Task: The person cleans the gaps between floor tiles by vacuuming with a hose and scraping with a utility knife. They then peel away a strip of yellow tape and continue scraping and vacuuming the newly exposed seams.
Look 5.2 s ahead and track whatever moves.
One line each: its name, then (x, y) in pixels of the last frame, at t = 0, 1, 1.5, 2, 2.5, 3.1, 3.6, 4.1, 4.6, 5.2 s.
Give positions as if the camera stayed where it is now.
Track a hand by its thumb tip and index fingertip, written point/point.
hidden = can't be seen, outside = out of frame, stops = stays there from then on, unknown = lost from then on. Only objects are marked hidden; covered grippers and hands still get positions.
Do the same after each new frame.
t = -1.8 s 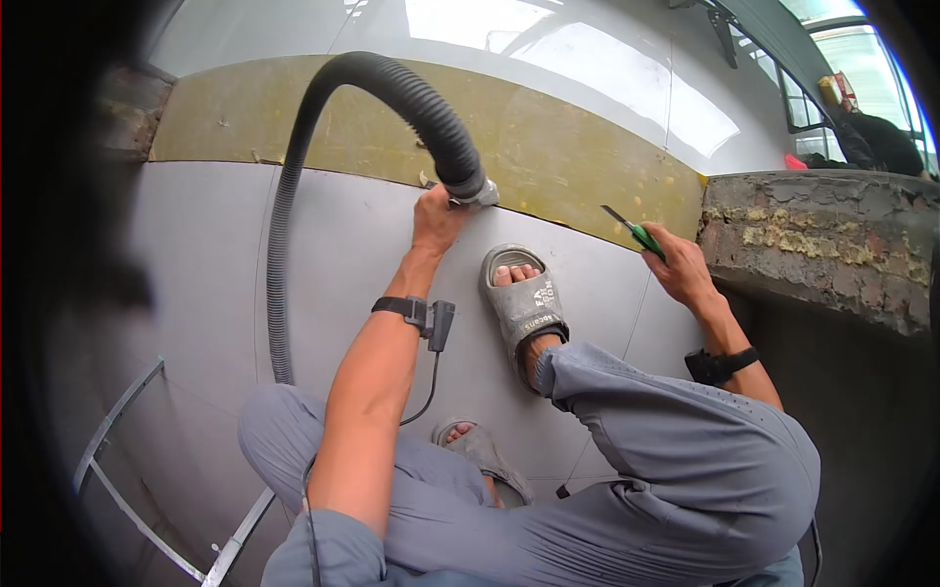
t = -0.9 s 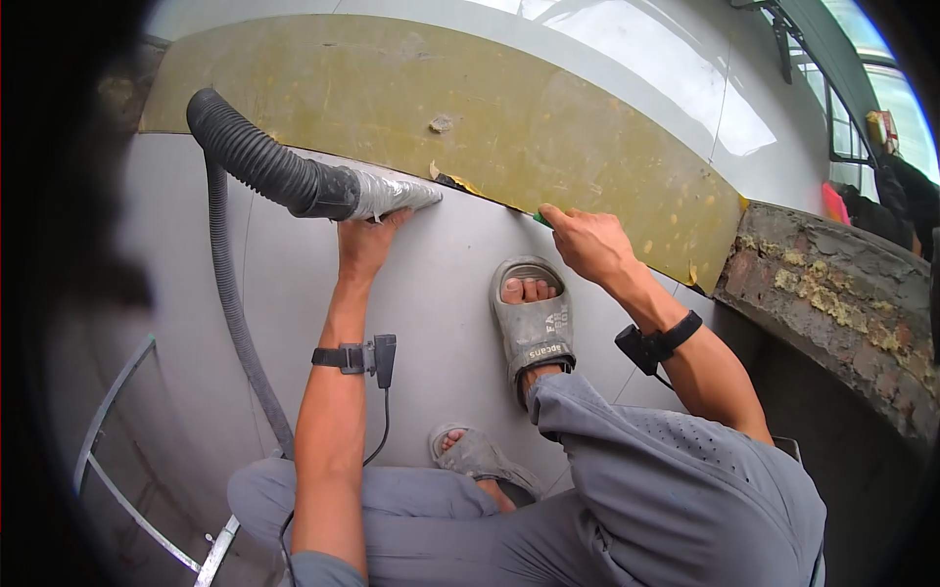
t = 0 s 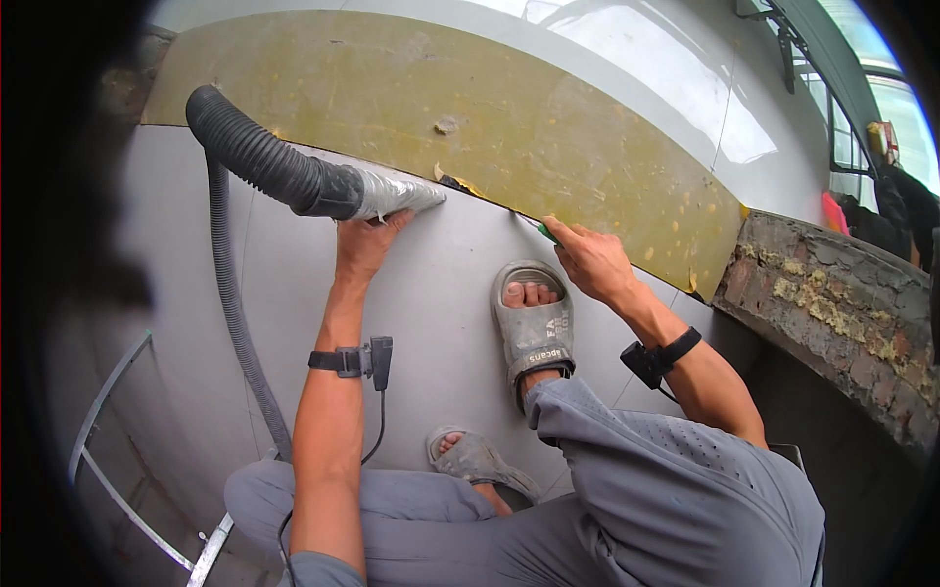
gray ribbed vacuum hose with foil-taped nozzle: (267, 161) (266, 154) (357, 128) (335, 126) (345, 118) (330, 140) (321, 99) (511, 92) (377, 112) (266, 165)
green utility knife: (545, 230) (562, 214) (562, 235) (548, 228) (529, 217) (561, 226) (582, 230) (623, 237) (620, 238) (586, 229)
left hand: (413, 215)/(402, 197) (414, 207)/(404, 185) (474, 221)/(469, 199) (466, 215)/(463, 189) (459, 212)/(454, 190) (450, 223)/(447, 198) (460, 205)/(463, 186) (545, 229)/(549, 213) (465, 199)/(455, 180) (418, 197)/(412, 188)
right hand: (563, 250)/(549, 223) (602, 209)/(590, 206) (586, 250)/(569, 226) (575, 244)/(557, 221) (549, 232)/(534, 210) (576, 244)/(563, 216) (591, 247)/(583, 220) (628, 253)/(624, 227) (621, 251)/(618, 221) (589, 244)/(584, 213)

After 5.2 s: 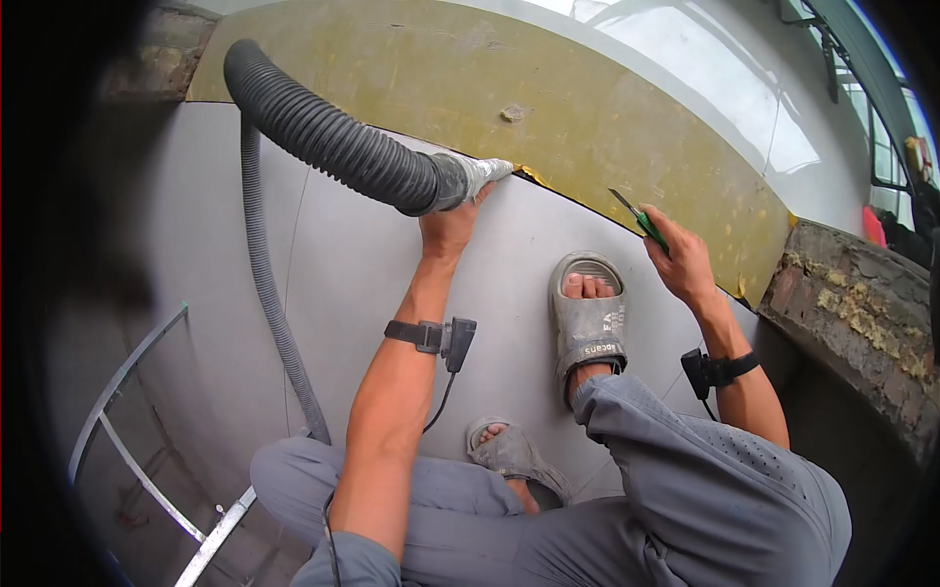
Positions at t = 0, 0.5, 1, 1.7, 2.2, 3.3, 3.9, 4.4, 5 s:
gray ribbed vacuum hose with foil-taped nozzle: (326, 139) (306, 112) (339, 115) (281, 149) (223, 124) (223, 217) (349, 51) outside outside
green utility knife: (646, 225) (634, 222) (627, 214) (641, 212) (626, 191) (586, 106) (554, 118) (506, 104) (609, 129)
left hand: (482, 181)/(476, 172) (476, 173)/(462, 155) (504, 186)/(493, 172) (459, 167)/(451, 155) (409, 149)/(395, 142) (414, 158)/(401, 158) (454, 167)/(435, 156) (459, 152)/(415, 120) (390, 53)/(352, 59)
right hand: (649, 240)/(645, 208) (642, 241)/(637, 208) (633, 232)/(626, 199) (645, 227)/(640, 195) (633, 208)/(622, 177) (584, 124)/(579, 94) (557, 133)/(549, 96) (480, 110)/(489, 97) (590, 135)/(598, 124)

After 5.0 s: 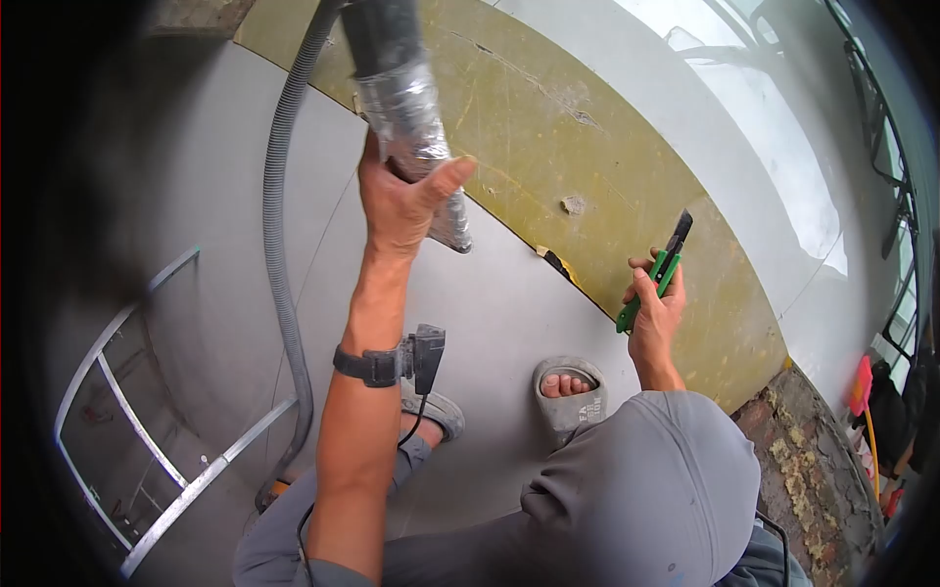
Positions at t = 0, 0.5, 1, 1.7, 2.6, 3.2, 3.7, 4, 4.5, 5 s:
gray ribbed vacuum hose with foil-taped nozzle: (379, 29) (224, 193) (351, 144) (385, 159) (418, 126) (338, 121) (318, 119) (247, 146) (235, 175) (194, 170)
green utility knife: (661, 267) (624, 256) (618, 256) (611, 253) (617, 261) (616, 259) (575, 271) (514, 233) (537, 251) (495, 218)
left hand: (470, 159)/(422, 125) (363, 254)/(332, 224) (471, 221)/(450, 174) (491, 230)/(460, 184) (495, 210)/(463, 170) (461, 198)/(440, 162) (463, 187)/(433, 155) (372, 153)/(347, 126) (371, 201)/(350, 179) (339, 182)/(319, 160)
right hand: (640, 270)/(653, 252) (597, 266)/(612, 241) (594, 266)/(607, 245) (585, 264)/(600, 240) (592, 268)/(606, 249) (591, 269)/(605, 245) (575, 296)/(574, 252) (547, 276)/(520, 230) (549, 271)/(507, 231) (532, 260)/(492, 219)

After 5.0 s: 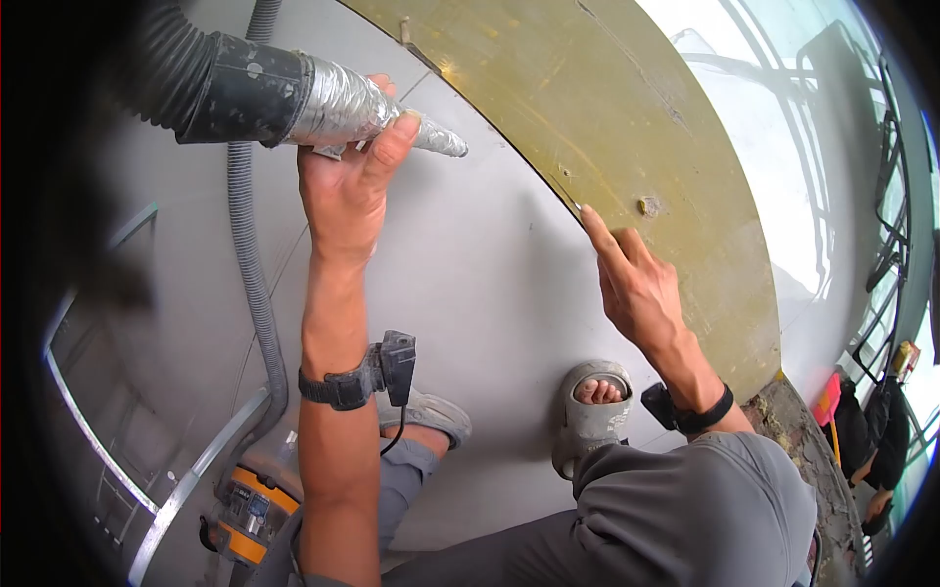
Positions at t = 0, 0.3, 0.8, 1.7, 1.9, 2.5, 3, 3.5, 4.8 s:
gray ribbed vacuum hose with foil-taped nozzle: (164, 73) (159, 57) (317, 19) outside outside outside (230, 77) (129, 280) (168, 415)
green utility knife: (582, 211) (491, 121) (585, 210) (626, 237) (619, 237) (616, 231) (609, 235) (580, 235) (448, 264)
left hand: (414, 123)/(374, 86) (374, 93)/(331, 61) (465, 102)/(429, 58) (396, 29)/(361, 2) (463, 72)/(426, 23) (407, 61)/(366, 27) (371, 64)/(309, 70) (258, 220)/(226, 226) (223, 365)/(218, 367)
right hand: (613, 265)/(585, 213) (549, 173)/(503, 118) (616, 261)/(592, 209) (634, 273)/(633, 214) (629, 274)/(626, 214) (627, 270)/(622, 209) (618, 264)/(609, 209) (597, 264)/(577, 205) (477, 285)/(434, 246)

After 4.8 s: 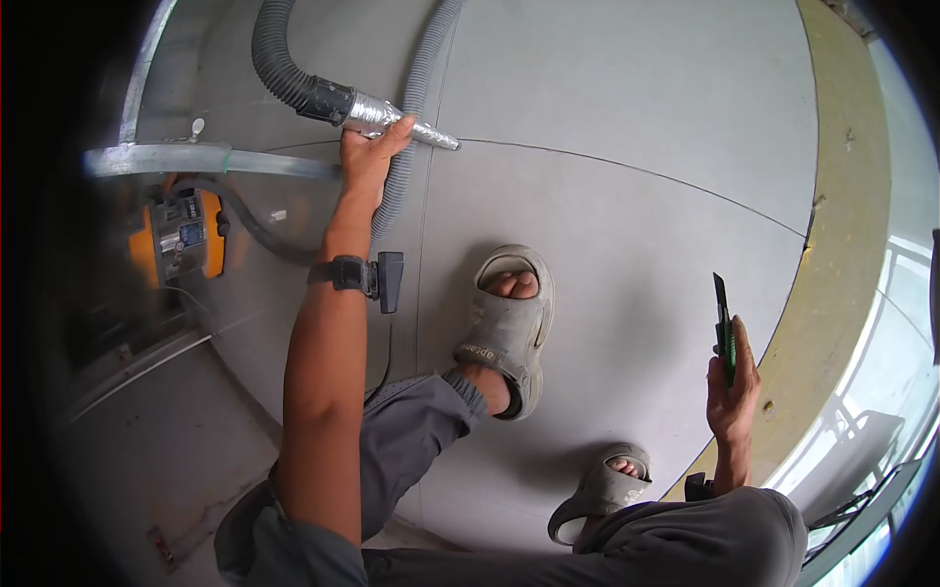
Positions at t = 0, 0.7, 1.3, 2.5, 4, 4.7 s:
gray ribbed vacuum hose with foil-taped nozzle: (282, 73) (380, 37) (366, 36) (548, 11) (760, 59) outside
green utility knife: (726, 335) (706, 332) (715, 344) (728, 358) (756, 386) (779, 266)
left hand: (414, 119)/(396, 111) (519, 118)/(490, 105) (502, 111)/(480, 100) (655, 146)/(629, 120) (801, 206)/(771, 169) (746, 86)/(714, 59)
right hand: (720, 361)/(737, 320) (705, 361)/(719, 312) (710, 367)/(726, 327) (720, 381)/(740, 342) (743, 405)/(770, 375) (792, 294)/(790, 255)

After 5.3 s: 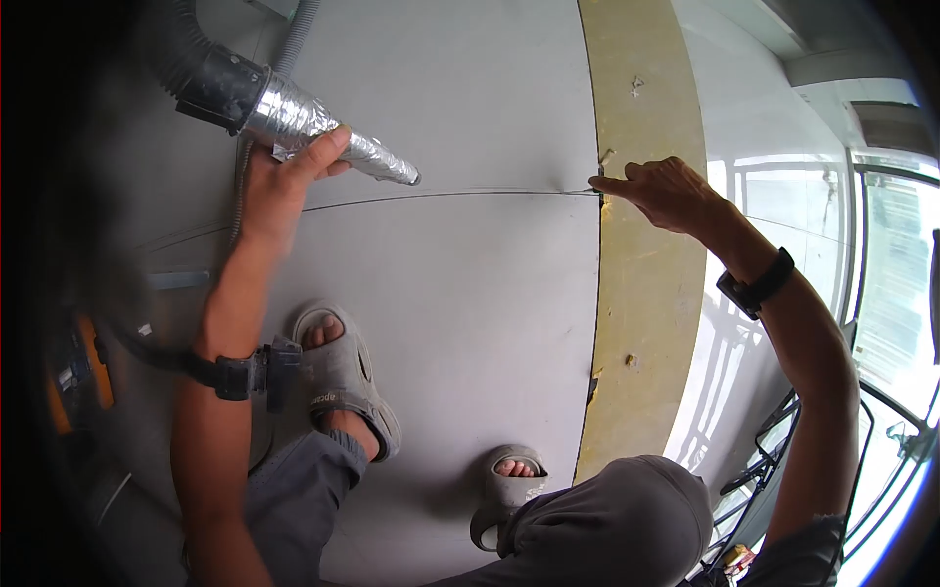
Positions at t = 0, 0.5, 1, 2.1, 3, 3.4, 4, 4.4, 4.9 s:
gray ribbed vacuum hose with foil-taped nozzle: (184, 59) (226, 69) (392, 61) (621, 89) (156, 279) (187, 265) (264, 230) (316, 307) (329, 326)
green utility knife: (593, 189) (543, 188) (677, 270) (613, 372) (462, 402) (418, 349) (380, 298) hidden hidden
left hand: (344, 131)/(329, 114) (399, 157)/(377, 138) (489, 177)/(467, 159) (590, 245)/(568, 209) (212, 303)/(208, 289) (245, 317)/(242, 304) (264, 346)/(260, 338) (263, 383)/(251, 363) (261, 389)/(250, 370)
right hand: (643, 188)/(599, 179) (590, 184)/(550, 176) (690, 288)/(679, 257) (619, 392)/(622, 360) (487, 408)/(451, 390) (441, 358)/(401, 334) (403, 304)/(364, 280) (421, 269)/(393, 252) (395, 310)/(369, 282)

